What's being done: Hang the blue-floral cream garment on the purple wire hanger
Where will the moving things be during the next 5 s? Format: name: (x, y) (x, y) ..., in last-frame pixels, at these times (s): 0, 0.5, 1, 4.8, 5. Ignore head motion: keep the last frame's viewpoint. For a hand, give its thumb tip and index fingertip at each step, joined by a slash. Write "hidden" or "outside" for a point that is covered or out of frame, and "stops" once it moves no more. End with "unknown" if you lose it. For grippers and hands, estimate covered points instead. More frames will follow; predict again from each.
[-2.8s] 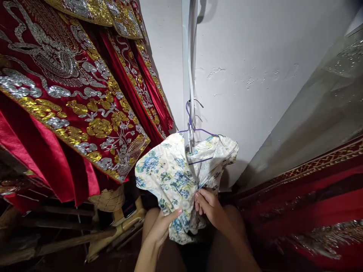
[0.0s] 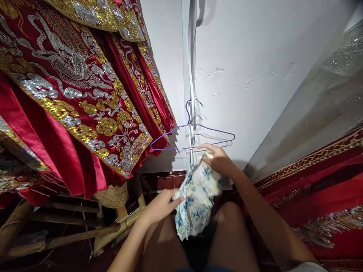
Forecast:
blue-floral cream garment: (197, 196) (188, 180) (200, 171) (185, 171) (183, 173)
purple wire hanger: (192, 136) (192, 136) (211, 133) (196, 134) (194, 135)
left hand: (186, 198)/(185, 205) (160, 164)/(163, 164) (175, 155)/(176, 155) (187, 190)/(181, 179) (188, 190)/(183, 180)
right hand: (204, 159)/(196, 152) (218, 156)/(214, 157) (241, 143)/(235, 130) (202, 183)/(204, 181) (199, 181)/(200, 183)

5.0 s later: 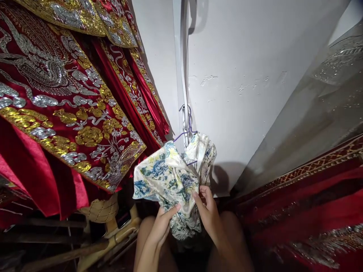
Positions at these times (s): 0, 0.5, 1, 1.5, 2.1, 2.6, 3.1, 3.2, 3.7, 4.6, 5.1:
blue-floral cream garment: (178, 184) (180, 180) (179, 178) (190, 168) (188, 170) (185, 177) (188, 181) (189, 179) (187, 174) (199, 170) (211, 188)
left hand: (181, 203)/(177, 191) (179, 199)/(174, 189) (153, 199)/(148, 200) (179, 202)/(176, 207) (191, 208)/(189, 201) (191, 206)/(189, 210) (183, 156)/(187, 147) (189, 150)/(192, 149) (188, 152)/(189, 154) (160, 173)/(160, 170) (194, 182)/(195, 185)
right hand: (194, 193)/(195, 194) (191, 196)/(192, 204) (197, 200)/(202, 211) (196, 202)/(203, 213) (191, 202)/(194, 215) (192, 155)/(193, 161) (194, 150)/(193, 156) (196, 151)/(194, 158) (193, 153)/(196, 161) (204, 194)/(208, 204) (210, 188)/(211, 200)

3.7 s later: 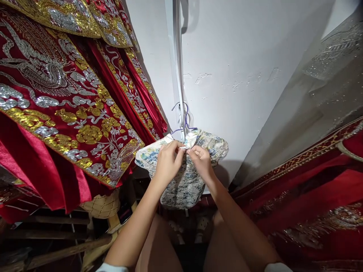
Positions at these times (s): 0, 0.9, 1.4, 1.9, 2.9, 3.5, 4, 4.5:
blue-floral cream garment: (183, 169) (195, 166) (207, 182) (204, 214) (172, 180) (177, 182) (178, 189) (177, 186)
purple wire hanger: (184, 137) (184, 138) (178, 142) (178, 142) (187, 144) (190, 144) (194, 145) (196, 144)
left hand: (183, 149)/(185, 150) (158, 170)/(158, 168) (190, 177)/(191, 179) (209, 190)/(216, 182) (138, 171)/(146, 167) (142, 169)/(144, 170) (163, 138)/(162, 148) (161, 148)/(161, 154)
right hand: (188, 150)/(191, 157) (201, 188)/(204, 197) (206, 183)/(207, 194) (192, 195)/(190, 197) (206, 157)/(203, 158) (209, 160)/(206, 160) (209, 165)/(207, 167) (210, 166)/(208, 167)

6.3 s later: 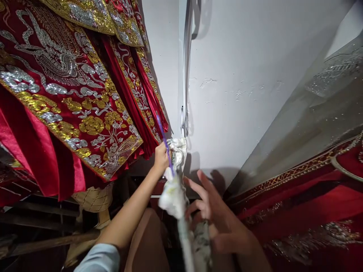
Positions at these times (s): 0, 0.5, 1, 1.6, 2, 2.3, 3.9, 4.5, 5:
blue-floral cream garment: hidden hidden (169, 183) (169, 178) (184, 171) (178, 177) (189, 176) (195, 198) (175, 210)
right hand: (233, 246)/(203, 174) (209, 223)/(192, 205) (185, 201)/(188, 210) (181, 205)/(185, 215) (180, 209)/(181, 215) (187, 171)/(189, 178) (186, 203)/(190, 210) (201, 185)/(185, 191) (186, 182)/(187, 175)

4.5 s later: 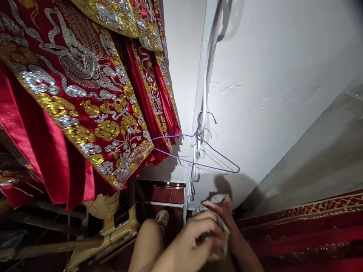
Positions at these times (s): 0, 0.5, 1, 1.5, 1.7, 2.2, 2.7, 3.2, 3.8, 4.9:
blue-floral cream garment: (216, 219) (194, 234) (236, 210) (214, 206) (208, 211) (200, 188) (202, 192) (153, 260) (200, 195) (189, 192)
purple wire hanger: (193, 151) (193, 151) (193, 151) (193, 149) (189, 148) (196, 152) (201, 148) (144, 204) (209, 151) (196, 156)
left hand: (226, 244)/(224, 251) (198, 216)/(189, 189) (226, 218)/(214, 230) (192, 189)/(192, 196) (185, 196)/(181, 204) (156, 158)/(159, 157) (167, 146)/(169, 145) (175, 146)/(188, 158) (152, 174)/(170, 169) (179, 205)/(173, 191)
right hand: (221, 202)/(200, 206) (206, 200)/(205, 190) (260, 147)/(253, 144) (225, 152)/(228, 154) (216, 151)/(214, 151) (231, 156)/(228, 158) (259, 151)/(250, 154) (217, 194)/(211, 182) (274, 165)/(266, 169) (205, 216)/(201, 226)

